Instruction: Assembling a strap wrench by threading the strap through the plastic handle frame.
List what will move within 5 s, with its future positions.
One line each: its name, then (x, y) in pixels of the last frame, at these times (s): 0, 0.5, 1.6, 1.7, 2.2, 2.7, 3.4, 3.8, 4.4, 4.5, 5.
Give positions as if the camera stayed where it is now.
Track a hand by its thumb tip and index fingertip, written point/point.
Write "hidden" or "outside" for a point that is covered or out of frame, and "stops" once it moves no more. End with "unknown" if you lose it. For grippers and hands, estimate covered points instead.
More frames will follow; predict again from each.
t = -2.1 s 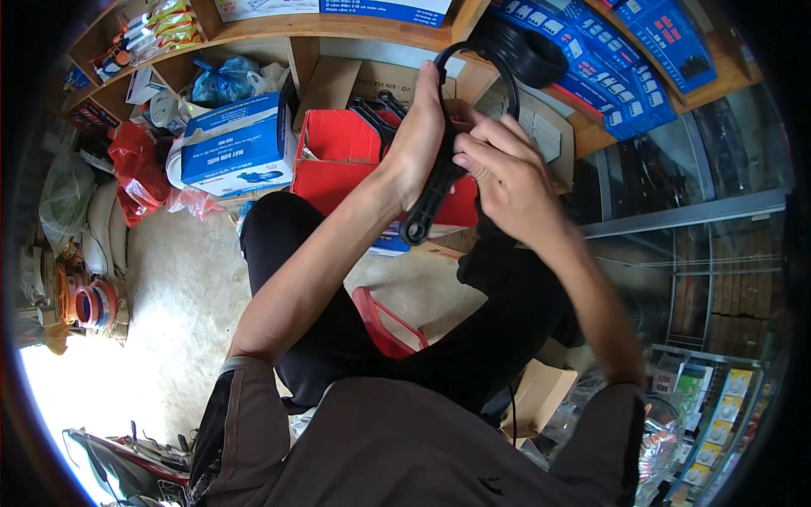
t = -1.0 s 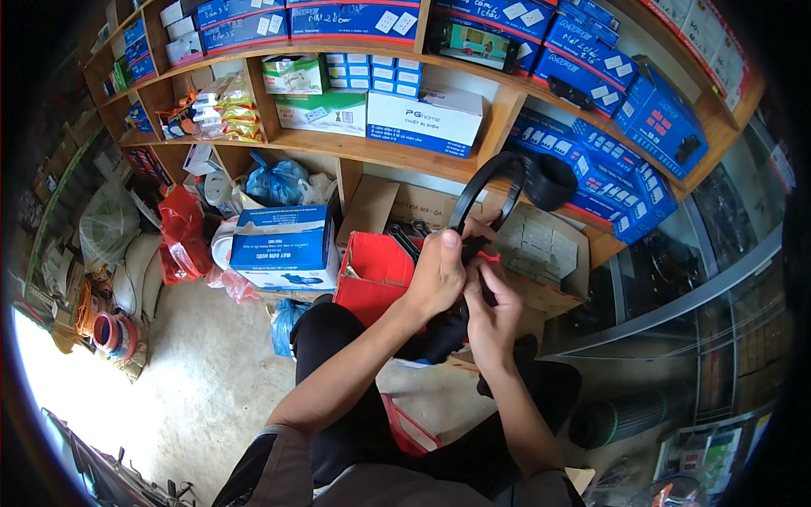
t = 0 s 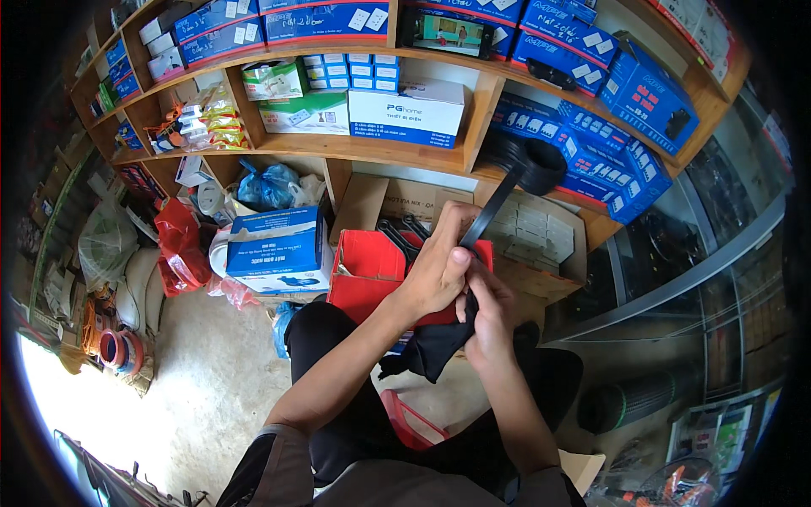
black plastic ring wrench: (468, 241) (461, 261) (460, 241) (465, 243) (455, 254) (457, 250) (452, 244) (456, 248) (447, 252) (448, 248) (468, 246)
black cloth: (433, 345) (539, 270) (515, 270) (521, 264) (501, 290) (501, 283) (484, 296) (473, 305) (463, 321) (472, 304) (483, 305)
left hand: (458, 248)/(481, 214) (454, 212)/(455, 231) (497, 232)/(493, 236) (499, 233)/(496, 236) (415, 183)/(486, 196) (413, 189)/(479, 196) (398, 192)/(474, 213) (401, 197)/(472, 227) (398, 216)/(458, 212) (393, 215)/(456, 212) (459, 226)/(479, 202)
right hand: (470, 268)/(460, 267) (474, 284)/(474, 277) (503, 255)/(512, 235) (506, 253)/(516, 234) (497, 259)/(504, 243) (489, 258)/(495, 246) (471, 258)/(475, 248) (472, 258)/(473, 247) (463, 272)/(463, 264) (472, 262)/(477, 244) (510, 247)/(501, 242)

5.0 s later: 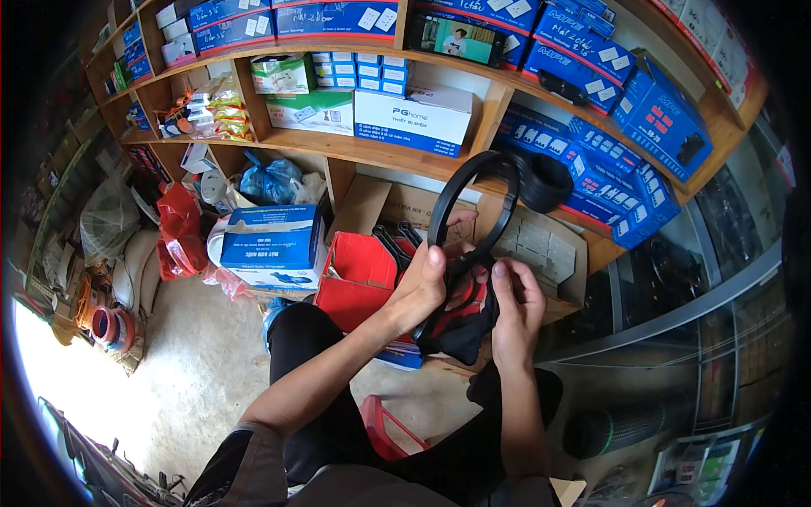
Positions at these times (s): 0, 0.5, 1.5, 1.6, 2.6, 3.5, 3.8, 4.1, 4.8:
black cloth: (466, 324) (472, 324) (495, 301) (496, 301) (481, 322) (461, 332) (462, 334) (468, 335) (463, 328)
left hand: (442, 241)/(472, 216) (486, 260)/(468, 221) (485, 256)/(468, 231) (484, 255)/(468, 232) (414, 192)/(477, 226) (417, 200)/(482, 226) (410, 197)/(477, 219) stops
right hand: (500, 266)/(491, 260) (495, 269)/(494, 261) (493, 275)/(501, 256) (493, 275)/(502, 255) (503, 272)/(500, 257) (470, 280)/(474, 265) (487, 275)/(493, 268) (488, 276)/(493, 274) (486, 277)/(488, 265)

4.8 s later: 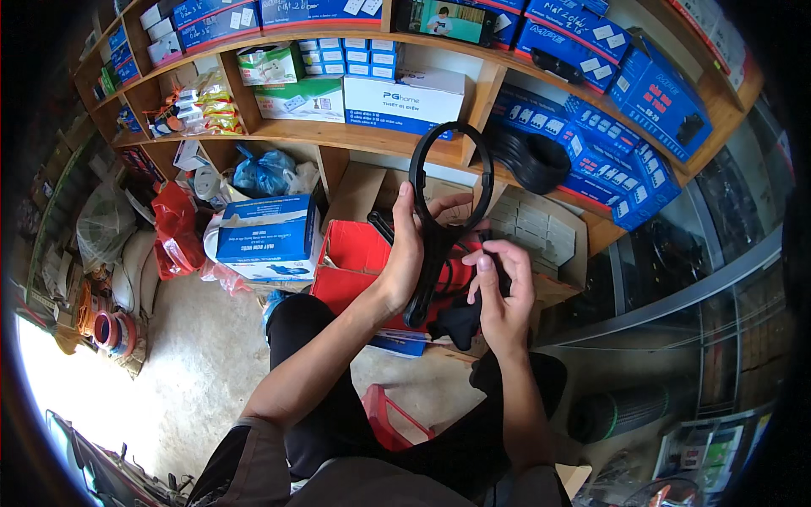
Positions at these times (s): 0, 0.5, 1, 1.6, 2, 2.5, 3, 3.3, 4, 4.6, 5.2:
black plastic ring wrench: (440, 236) (441, 237) (444, 241) (452, 248) stops
black cloth: (461, 314) (470, 310) (480, 297) (481, 291) (478, 299) (472, 299) (464, 292) (471, 293) (453, 303) (444, 312) (477, 296)
left hand: (400, 179)/(474, 200) (401, 180)/(473, 203) (390, 184)/(488, 219) (406, 188)/(487, 227) (408, 187)/(489, 238) (412, 188)/(487, 234) (411, 193)/(473, 228) (416, 196)/(476, 228) (424, 200)/(468, 222) (418, 201)/(467, 226) (408, 192)/(485, 229)
right hand: (483, 260)/(485, 248) (490, 260)/(497, 247) (478, 257)/(487, 242) (473, 265)/(476, 245) (483, 258)/(489, 243) (478, 253)/(485, 243) (460, 262)/(470, 245) (469, 254)/(477, 245) (468, 262)/(469, 245) (460, 261)/(464, 246) (482, 249)/(485, 240)

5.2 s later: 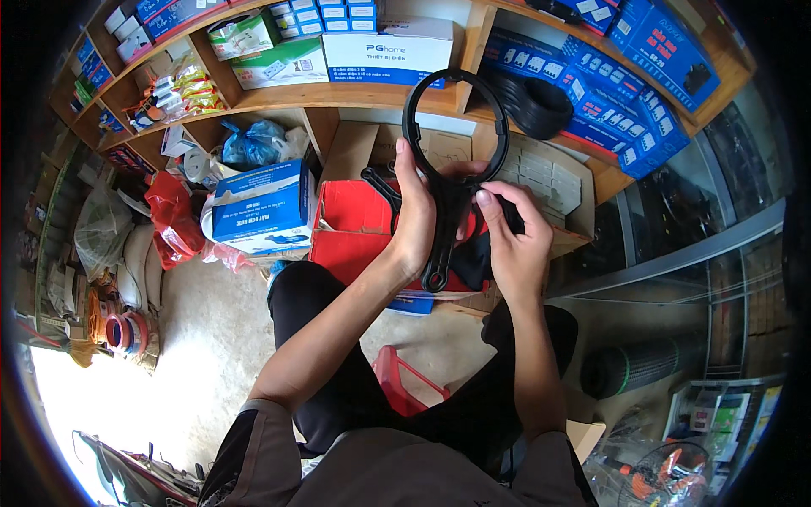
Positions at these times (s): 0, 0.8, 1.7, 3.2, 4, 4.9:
black plastic ring wrench: (450, 193) (445, 193) (428, 188) (427, 185) (409, 171) (437, 189)
black cloth: (482, 247) (451, 265) (440, 269) (452, 277) (458, 235) (512, 201)
left hand: (394, 138)/(485, 173) (394, 156)/(462, 176) (379, 152)/(440, 177) (377, 133)/(454, 166) (461, 169)/(431, 146) (481, 186)/(465, 165)
right hand: (482, 195)/(486, 185) (466, 205)/(469, 191) (447, 212)/(445, 198) (463, 208)/(446, 205) (496, 216)/(496, 203) (497, 235)/(545, 155)

